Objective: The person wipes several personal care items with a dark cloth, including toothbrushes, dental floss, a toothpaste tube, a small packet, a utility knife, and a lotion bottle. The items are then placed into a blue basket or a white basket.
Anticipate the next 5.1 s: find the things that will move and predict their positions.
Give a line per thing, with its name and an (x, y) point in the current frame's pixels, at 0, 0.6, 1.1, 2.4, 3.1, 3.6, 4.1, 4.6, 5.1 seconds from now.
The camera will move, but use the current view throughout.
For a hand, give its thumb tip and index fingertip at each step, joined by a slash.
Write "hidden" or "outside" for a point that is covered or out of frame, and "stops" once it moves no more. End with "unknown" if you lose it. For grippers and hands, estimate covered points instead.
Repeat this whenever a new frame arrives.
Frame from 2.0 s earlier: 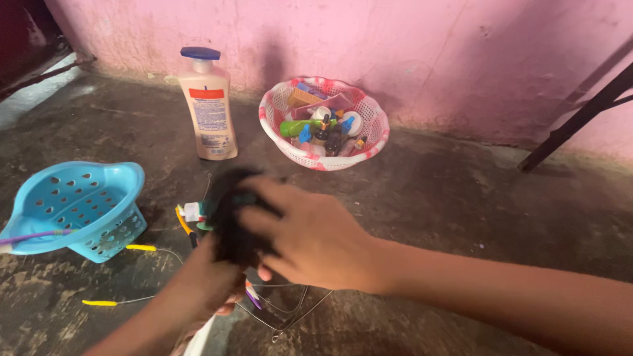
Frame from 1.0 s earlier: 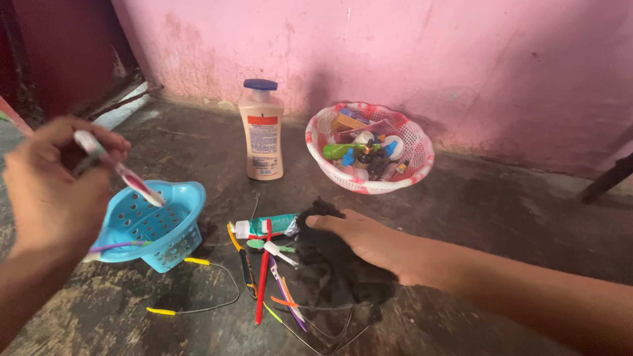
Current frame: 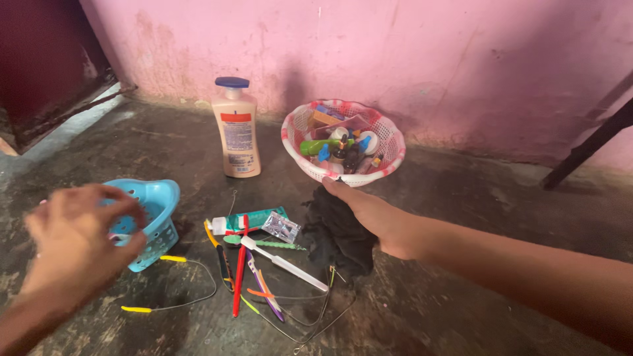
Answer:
black cloth: (336, 235) (340, 241) (327, 237) (292, 299) (272, 278) (260, 265) (335, 286) (318, 246) (338, 228)
white toothbrush: (284, 264) (284, 264) (296, 255) (223, 249) (181, 260) (183, 224) (184, 191) (109, 213) (108, 231)
left hand: (140, 243)/(137, 226) (243, 269)/(262, 234) (241, 259)/(269, 233) (207, 227)/(228, 230) (193, 212)/(216, 221) (248, 292)/(242, 294) (173, 219)/(183, 204) (90, 204)/(92, 187) (185, 222)/(183, 219)
right hand: (333, 185)/(325, 204) (331, 209)/(321, 224) (311, 226)/(314, 236) (279, 309)/(286, 311) (310, 341)/(255, 319) (299, 269)/(294, 254) (315, 251)/(306, 276) (303, 212)/(293, 238) (339, 197)/(326, 214)

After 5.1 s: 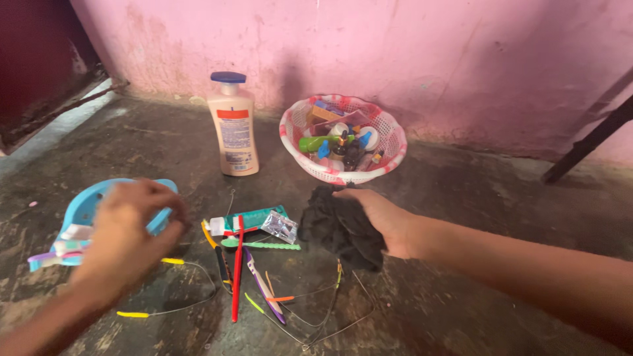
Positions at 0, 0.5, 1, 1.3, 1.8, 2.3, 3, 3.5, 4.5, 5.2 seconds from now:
black cloth: (338, 227) (342, 230) (329, 235) (310, 248) (311, 291) (308, 291) (320, 319) (282, 248) hidden (320, 223)
red toothbrush: (237, 269) (241, 264) (267, 256) (315, 277) (325, 301) (299, 288) (243, 256) (232, 280) (253, 266) (187, 266)
left hand: (182, 223)/(179, 220) (247, 268)/(231, 263) (272, 256)/(261, 261) (303, 278)/(296, 289) (272, 261)/(275, 262) (237, 256)/(244, 254) (243, 249)/(270, 260) (244, 260)/(249, 271) (260, 265)/(256, 279) (189, 277)/(192, 278)
right hand: (340, 195)/(326, 213) (337, 204)/(331, 221) (319, 207)/(323, 210) (286, 234)/(285, 243) (287, 293)/(305, 279) (282, 289)/(306, 284) (286, 306)/(298, 314) (299, 263)/(265, 235) (295, 260)/(282, 248) (322, 216)/(290, 203)

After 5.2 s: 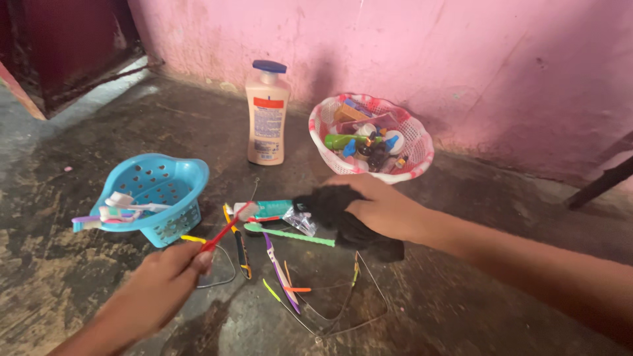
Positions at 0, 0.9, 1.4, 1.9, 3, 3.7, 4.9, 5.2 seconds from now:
black cloth: (344, 218) (339, 178) (340, 194) (350, 200) (324, 207) (308, 296) (362, 274) (372, 251)
red toothbrush: (210, 245) (116, 148) (132, 183) (119, 217) stops
light green toothbrush: (289, 234) (289, 234) (289, 234) (289, 234) (292, 219) (286, 249) (237, 262) (131, 138)
left hand: (212, 256)/(213, 258) (142, 169)/(146, 155) (131, 160)/(129, 151) (209, 201)/(210, 192) (266, 242)/(274, 221) (269, 208)/(284, 227) (245, 291)/(274, 245) (148, 138)/(150, 130)
right hand: (347, 211)/(316, 195) (347, 156)/(330, 150) (347, 172)/(332, 163) (357, 178)/(340, 173) (320, 220)/(322, 201) (283, 277)/(283, 291) (331, 230)/(327, 249) (342, 211)/(341, 218)

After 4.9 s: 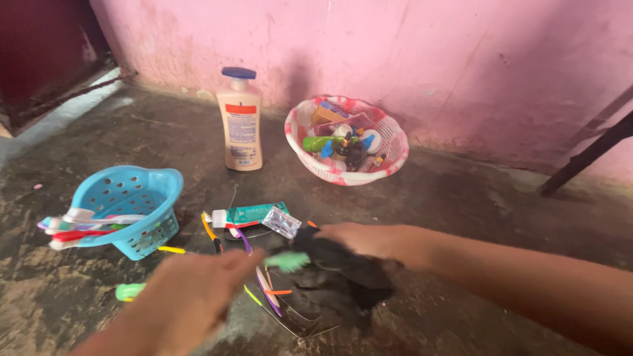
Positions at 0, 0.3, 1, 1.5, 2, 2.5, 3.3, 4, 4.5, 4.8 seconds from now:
black cloth: (341, 277) (348, 253) (324, 235) (338, 238) (331, 243) (325, 247) (284, 275) (299, 317) (269, 268) (307, 283)
light green toothbrush: (213, 275) (91, 158) (112, 220) stops
purple and white toothbrush: (259, 275) (259, 275) (259, 275) (259, 275) (259, 275) (279, 275) (258, 271) (229, 268) (233, 328) (207, 285)
left hand: (222, 303)/(251, 254) (111, 156)/(112, 148) (118, 188)/(118, 181) (231, 271)/(237, 254) (222, 279)/(256, 255) (228, 276)/(266, 249) (228, 268)/(251, 256) (225, 230)/(244, 251) (271, 293)/(270, 294) (248, 311)/(256, 280)
right hand: (309, 235)/(306, 255) (315, 216)/(318, 223) (307, 199)/(307, 208) (323, 201)/(320, 214) (317, 213)/(313, 231) (310, 223)/(305, 237) (286, 312)/(316, 285) (295, 355)/(308, 349) (313, 285)/(279, 247) (306, 266)/(293, 251)

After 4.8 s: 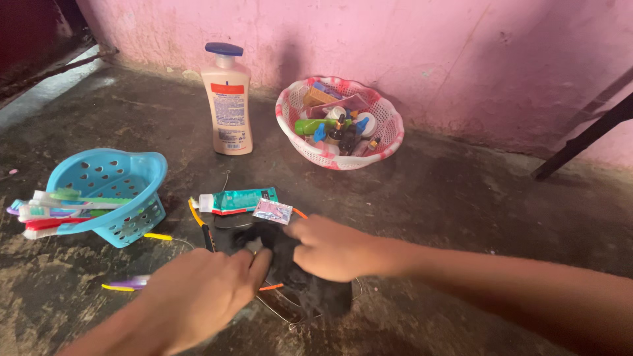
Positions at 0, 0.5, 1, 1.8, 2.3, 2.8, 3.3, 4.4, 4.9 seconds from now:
black cloth: (297, 267) (316, 278) (279, 201) (322, 204) (313, 211) (315, 213) (315, 220) (310, 193) (310, 232)
purple and white toothbrush: (193, 269) (207, 259) (205, 284) (65, 115) (63, 211) stops
teal toothpaste tube: (238, 201) (238, 201) (238, 201) (238, 201) (238, 201) (238, 201) (238, 201) (255, 187) (240, 190)
yellow and black toothbrush: (205, 230) (205, 230) (205, 230) (205, 230) (205, 230) (205, 230) (205, 230) (218, 225) (208, 221)
left hand: (237, 294)/(245, 263) (210, 283)/(224, 262) (235, 252)/(231, 271) (87, 119)/(74, 113) (88, 155)/(66, 136) (161, 181)/(165, 169) (210, 232)/(230, 217) (249, 193)/(250, 190) (227, 229)/(241, 238)
right hand: (296, 250)/(283, 234) (299, 233)/(300, 242) (303, 239)/(293, 196) (324, 176)/(310, 181) (317, 181)/(308, 187) (316, 184)/(307, 188) (317, 194)/(310, 197) (298, 167)/(296, 175) (289, 208)/(285, 219)

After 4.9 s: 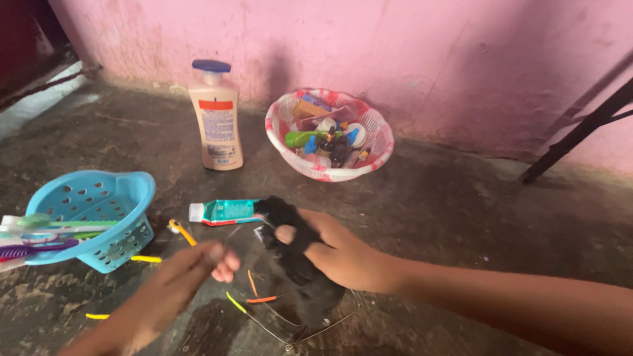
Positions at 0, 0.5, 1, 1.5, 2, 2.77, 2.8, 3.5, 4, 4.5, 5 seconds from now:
black cloth: (302, 255) (320, 247) (315, 292) (334, 285) (329, 280) (325, 238) (325, 238) (309, 239) (304, 248) (299, 251) (297, 256)
plain metal tongue cleaner: hidden (241, 266) (246, 258) (252, 249) (246, 199) (48, 172) (47, 169) (96, 215) (98, 183) (82, 210) (62, 283)
left hand: (218, 255)/(232, 262) (214, 295)/(223, 285) (243, 297)/(245, 287) (165, 269)/(167, 272) (212, 204)/(211, 251) (47, 173)/(73, 224) (41, 176)/(70, 226) (96, 222)/(104, 248) (28, 194)/(50, 196) (79, 210)/(90, 217) (143, 296)/(157, 268)
right hand: (280, 232)/(276, 242) (306, 237)/(307, 236) (278, 293)/(306, 287) (291, 248)/(293, 269) (295, 257)/(304, 276) (308, 199)/(302, 215) (305, 200)/(301, 220) (285, 210)/(282, 231) (281, 214)/(280, 233) (272, 215)/(272, 238) (271, 217)/(267, 239)

